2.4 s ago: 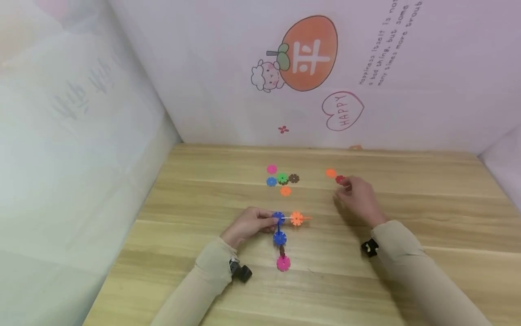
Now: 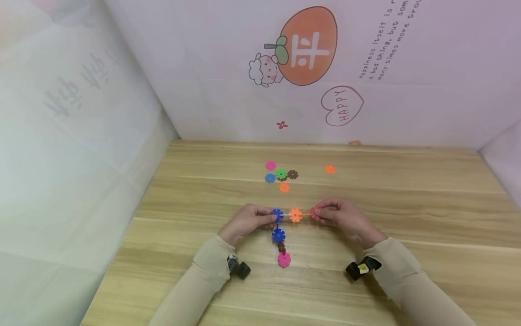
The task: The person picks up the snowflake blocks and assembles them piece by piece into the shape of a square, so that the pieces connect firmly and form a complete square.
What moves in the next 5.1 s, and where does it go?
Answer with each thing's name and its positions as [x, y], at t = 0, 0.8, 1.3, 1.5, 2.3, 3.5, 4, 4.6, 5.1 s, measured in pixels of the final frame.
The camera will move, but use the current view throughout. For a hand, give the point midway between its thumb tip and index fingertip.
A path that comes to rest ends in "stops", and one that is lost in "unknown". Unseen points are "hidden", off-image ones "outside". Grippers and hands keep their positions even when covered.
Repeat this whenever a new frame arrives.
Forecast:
multicolored snowflake block assembly: [278, 218] [278, 218] [278, 218] [278, 218] [279, 218] [279, 213] [278, 214] [279, 226] [282, 233]
red snowflake block: [315, 214] [312, 214] [313, 213] [313, 214] [313, 214] [309, 200] [306, 195] [291, 190] [289, 194]
left hand: [282, 218] [282, 219] [282, 217] [282, 217] [284, 218] [284, 215] [283, 216] [284, 230] [287, 236]
right hand: [320, 211] [317, 211] [320, 213] [321, 220] [292, 249] [299, 243] [305, 241] [311, 210] [295, 197]

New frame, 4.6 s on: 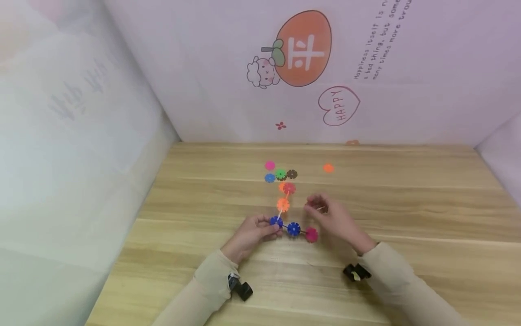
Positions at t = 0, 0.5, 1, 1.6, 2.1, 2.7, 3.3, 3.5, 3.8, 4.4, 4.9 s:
multicolored snowflake block assembly: [278, 224] [281, 231] [280, 236] [282, 241] stops
red snowflake block: [290, 188] [287, 193] [279, 200] [277, 203] stops
green snowflake block: [281, 173] [281, 173] [281, 173] [281, 173] [280, 175] [285, 185] [286, 194] [282, 192] [282, 191] [287, 202] [287, 204]
left hand: [283, 228] [287, 234] [280, 202] [281, 206] stops
right hand: [309, 208] [294, 196] [287, 202] [292, 179] [285, 177] [290, 187] [292, 195] [289, 192] [288, 191] [297, 206] [295, 208]

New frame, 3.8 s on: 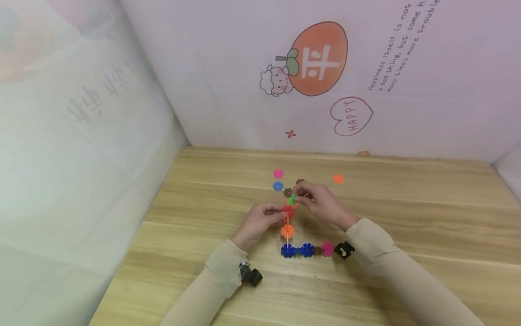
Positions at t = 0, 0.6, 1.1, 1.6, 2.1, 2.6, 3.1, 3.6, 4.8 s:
green snowflake block: [293, 200] [298, 212] [297, 214] [296, 216] [295, 215] [295, 216] [296, 214] [298, 212] [290, 209]
orange snowflake block: [293, 205] [293, 205] [293, 205] [293, 205] [293, 205] [294, 200] [309, 206] [314, 212] [300, 206]
right hand: [298, 200] [306, 215] [305, 218] [303, 219] [304, 205] [298, 202] [310, 206] [313, 211] [311, 198]

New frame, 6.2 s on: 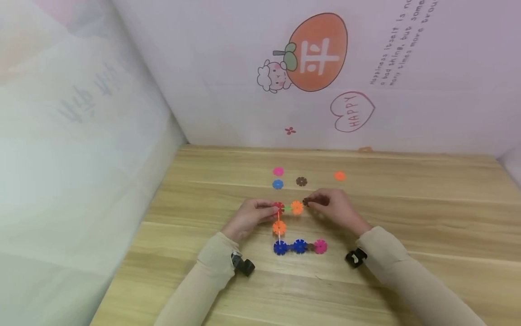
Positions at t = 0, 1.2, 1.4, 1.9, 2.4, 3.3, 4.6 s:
brown snowflake block: [307, 202] [310, 212] [309, 213] [308, 215] stops
brown snowflake block: [301, 181] [301, 181] [301, 181] [301, 181] [301, 181] [300, 183] [315, 214]
right hand: [313, 204] [312, 215] [312, 216] [311, 217] [313, 214] [307, 186] [319, 213]

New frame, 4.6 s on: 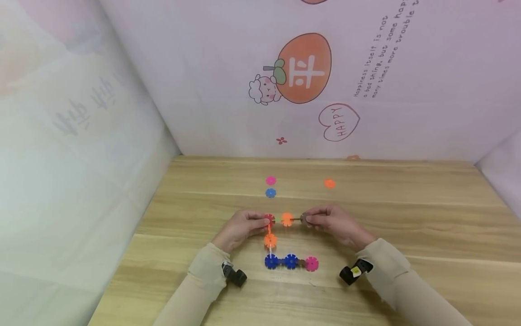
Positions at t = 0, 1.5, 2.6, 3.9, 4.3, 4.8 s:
multicolored snowflake block assembly: [273, 262] [271, 264] [294, 264] [325, 262] stops
red snowflake block: [269, 220] [269, 222] [265, 236] [286, 255] [285, 263] [286, 263]
green snowflake block: [278, 220] [278, 222] [271, 229] [287, 244] [285, 253] [285, 252]
orange snowflake block: [287, 219] [287, 220] [276, 221] [287, 233] [285, 241] [284, 241]
brown snowflake block: [296, 219] [296, 221] [281, 213] [288, 222] [284, 231] [284, 231]
brown snowflake block: [306, 218] [304, 219] [287, 207] [289, 213] [285, 221] [284, 221]
orange snowflake block: [330, 184] [330, 184] hidden [298, 208] [292, 214] [296, 219]
left hand: [274, 222] [275, 224] [271, 238] [289, 240] [288, 220] [286, 222]

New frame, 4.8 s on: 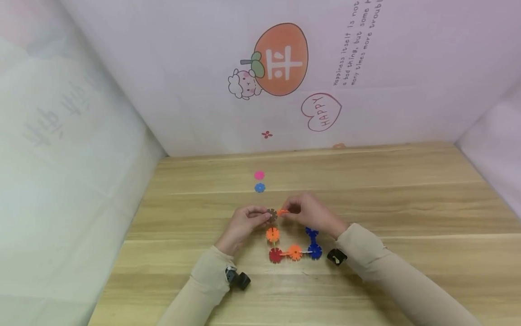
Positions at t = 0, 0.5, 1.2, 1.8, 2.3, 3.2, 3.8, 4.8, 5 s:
multicolored snowflake block assembly: [315, 251] [315, 250] [313, 255] [305, 257] [304, 250] [304, 251] [305, 252] [300, 252] [298, 250]
red snowflake block: [276, 255] [277, 257] [274, 258] [265, 258] [265, 258] [265, 255] [267, 256] [262, 257] [260, 257]
green snowflake block: [274, 245] [275, 247] [273, 249] [264, 249] [263, 249] [264, 246] [265, 247] [260, 247] [258, 248]
orange snowflake block: [273, 235] [274, 236] [271, 238] [263, 238] [262, 238] [263, 234] [264, 236] [258, 237] [256, 238]
brown snowflake block: [273, 225] [273, 226] [270, 228] [262, 228] [261, 228] [262, 225] [263, 226] [257, 228] [254, 228]
brown snowflake block: [272, 215] [272, 216] [269, 218] [262, 217] [260, 218] [261, 216] [262, 216] [256, 217] [253, 218]
orange snowflake block: [282, 212] [283, 214] [277, 216] [270, 217] [267, 217] [269, 214] [269, 215] [263, 216] [260, 216]
light blue snowflake block: [260, 187] [260, 187] [260, 187] [260, 187] [259, 188] [283, 208] [280, 213] [273, 214] [270, 215]
left hand: [275, 215] [275, 216] [272, 217] [266, 218] [263, 218] [264, 215] [266, 216] [259, 217] [257, 218]
right hand: [287, 217] [287, 219] [283, 217] [274, 190] [264, 189] [287, 205] [283, 211] [277, 188] [271, 179]

